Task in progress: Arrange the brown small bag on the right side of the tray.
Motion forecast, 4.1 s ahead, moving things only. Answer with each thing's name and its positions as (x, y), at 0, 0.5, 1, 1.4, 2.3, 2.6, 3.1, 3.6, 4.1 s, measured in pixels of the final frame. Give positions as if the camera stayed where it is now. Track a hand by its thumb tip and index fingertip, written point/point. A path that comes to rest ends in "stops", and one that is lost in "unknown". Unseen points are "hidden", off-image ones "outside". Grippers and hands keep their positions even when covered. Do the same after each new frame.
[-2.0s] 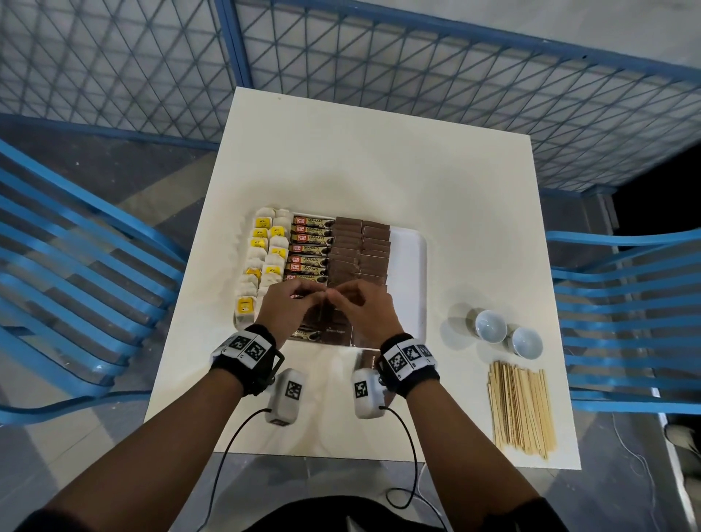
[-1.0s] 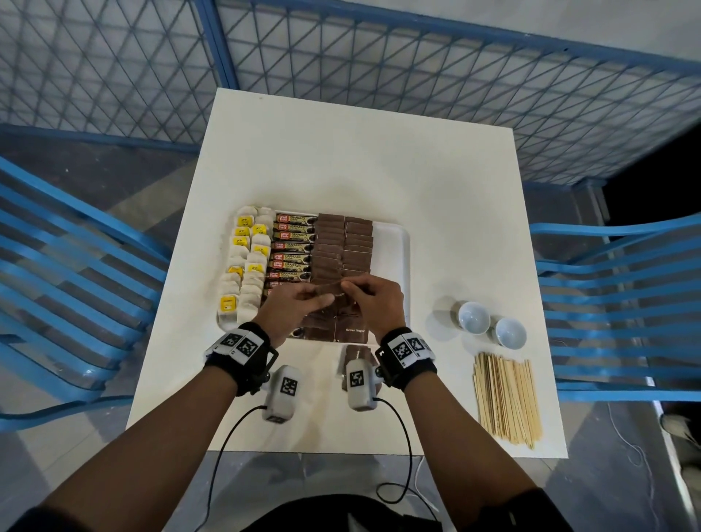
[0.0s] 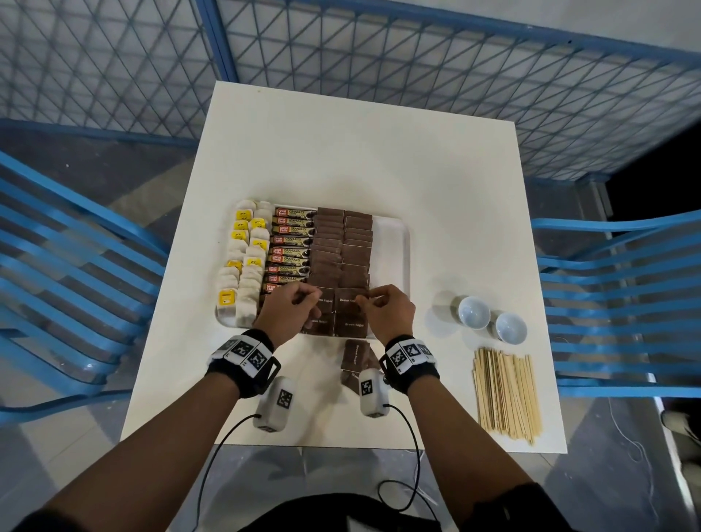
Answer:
small bunch of brown sugar packets: (355, 362) (362, 371) (353, 379) (364, 361) (322, 266) (307, 250) (296, 256) (295, 260) (307, 259)
left hand: (316, 293)/(318, 295) (350, 363)/(359, 352) (334, 376)/(341, 365) (330, 345)/(332, 339) (326, 274)/(332, 268) (328, 255)/(329, 252) (303, 268)/(311, 260) (298, 271)/(308, 264) (313, 271)/(311, 261)
right hand: (360, 295)/(370, 296) (377, 352)/(380, 346) (350, 389)/(367, 373) (372, 371)/(379, 351) (335, 286)/(338, 264) (346, 259)/(346, 256) (363, 272)/(363, 272) (364, 275)/(367, 274) (364, 262)/(363, 260)

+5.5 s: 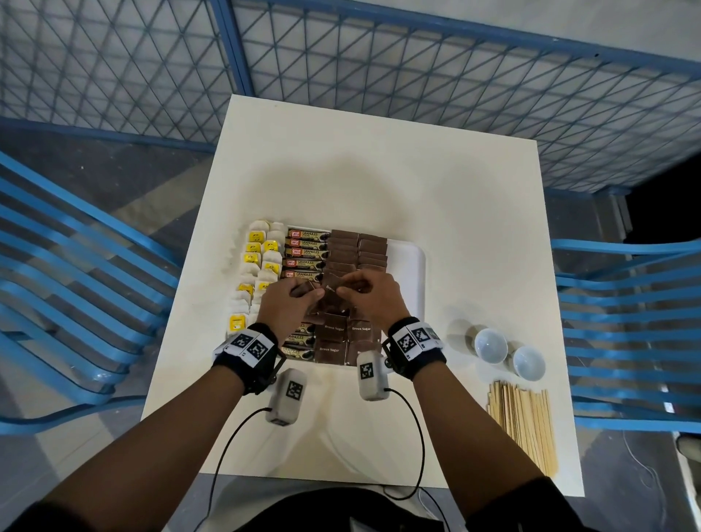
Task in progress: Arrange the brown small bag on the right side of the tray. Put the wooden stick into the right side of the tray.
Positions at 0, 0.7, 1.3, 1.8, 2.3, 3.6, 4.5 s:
small bunch of brown sugar packets: (312, 289) (311, 298) (310, 297) (321, 278) (342, 282) (366, 281) (372, 286)
left hand: (320, 294)/(317, 294) (318, 307)/(312, 311) (322, 301)/(311, 309) (330, 291)/(325, 268) (330, 280)/(334, 284) (334, 292)/(340, 293) (474, 424)/(474, 427)
right hand: (340, 290)/(342, 281) (341, 295)/(342, 291) (346, 305)/(348, 293) (338, 273)/(339, 270) (352, 270)/(350, 271) (380, 280)/(386, 275) (536, 437)/(535, 427)

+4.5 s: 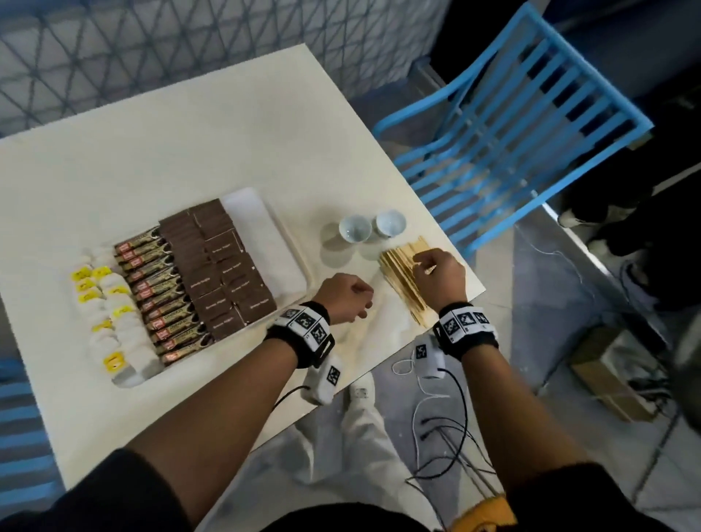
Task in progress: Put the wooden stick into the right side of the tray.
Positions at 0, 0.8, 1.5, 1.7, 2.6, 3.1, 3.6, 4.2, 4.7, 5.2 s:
bundle of wooden sticks: (410, 279) (410, 264) (395, 277) (390, 278) (355, 170) (231, 205) (221, 281) (258, 262) (272, 220) (259, 229)
left hand: (367, 292)/(371, 295) (405, 264)/(411, 264) (401, 264)/(399, 267) (396, 263)/(392, 267) (255, 191)/(304, 213) (220, 194)/(255, 202) (247, 212)/(240, 246) (264, 153)/(230, 207) (231, 109)/(272, 168) (215, 139)/(247, 172)
right hand: (419, 270)/(415, 264) (411, 281)/(420, 267) (405, 281)/(401, 274) (393, 283)/(397, 277) (317, 175)/(339, 180) (184, 215)/(199, 222) (187, 285)/(197, 277) (210, 265)/(225, 276) (257, 259)/(269, 242) (230, 254)/(260, 253)

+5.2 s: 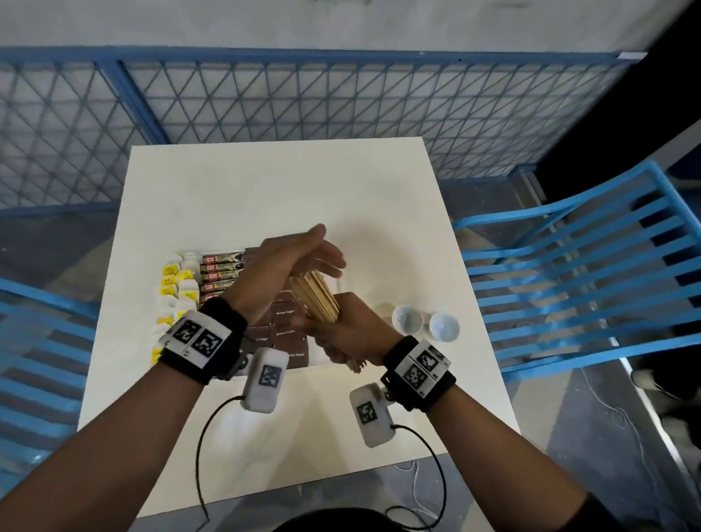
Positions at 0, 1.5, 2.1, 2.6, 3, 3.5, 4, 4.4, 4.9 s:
white tray of packets: (252, 310) (252, 310) (252, 310) (252, 310) (252, 310) (252, 310) (252, 310) (253, 309) (251, 290)
bundle of wooden sticks: (325, 313) (305, 299) (327, 299) (325, 304) (326, 308) (326, 308) (296, 211) stops
left hand: (322, 230)/(335, 259) (297, 205)/(293, 245) (332, 279)/(328, 290) (323, 295)/(320, 299) (319, 302)/(322, 307) (317, 299)/(320, 304) (272, 335)/(265, 337) (214, 387)/(211, 379) (202, 367)/(202, 364)
right hand: (293, 323)/(318, 331) (283, 291)/(287, 291) (321, 301)/(322, 296) (330, 300)/(331, 303) (335, 305)/(333, 317) (342, 307)/(341, 313) (316, 336)/(308, 335) (295, 373)/(296, 365) (306, 355)/(301, 353)

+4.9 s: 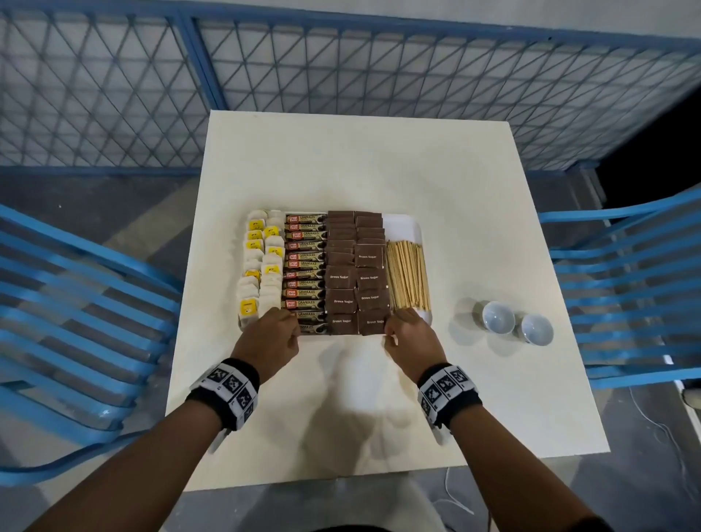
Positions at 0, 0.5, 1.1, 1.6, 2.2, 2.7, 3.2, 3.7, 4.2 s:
white tray of packets: (335, 272) (316, 196) (313, 191) stops
small white cup: (496, 317) (496, 317) (496, 317) (499, 322) (497, 308) (436, 230) (381, 198) (405, 191) (432, 208)
small white cup: (535, 329) (535, 329) (535, 329) (526, 317) (521, 304) (469, 195) (419, 165) (430, 161) (430, 161)
left hand: (289, 347)/(292, 344) (275, 253)/(278, 252) (355, 258)/(359, 255) (499, 340)/(501, 299) (502, 327)/(493, 304) (448, 248)/(436, 221) (394, 208)/(374, 191) (419, 192)/(404, 195) (387, 237)/(390, 226)
right hand: (394, 345)/(391, 343) (364, 243)/(362, 245) (410, 249)/(407, 251) (509, 331)/(521, 298) (512, 314)/(513, 301) (459, 206)/(455, 202) (412, 176)/(420, 155) (411, 207)/(400, 169) (429, 221)/(438, 194)

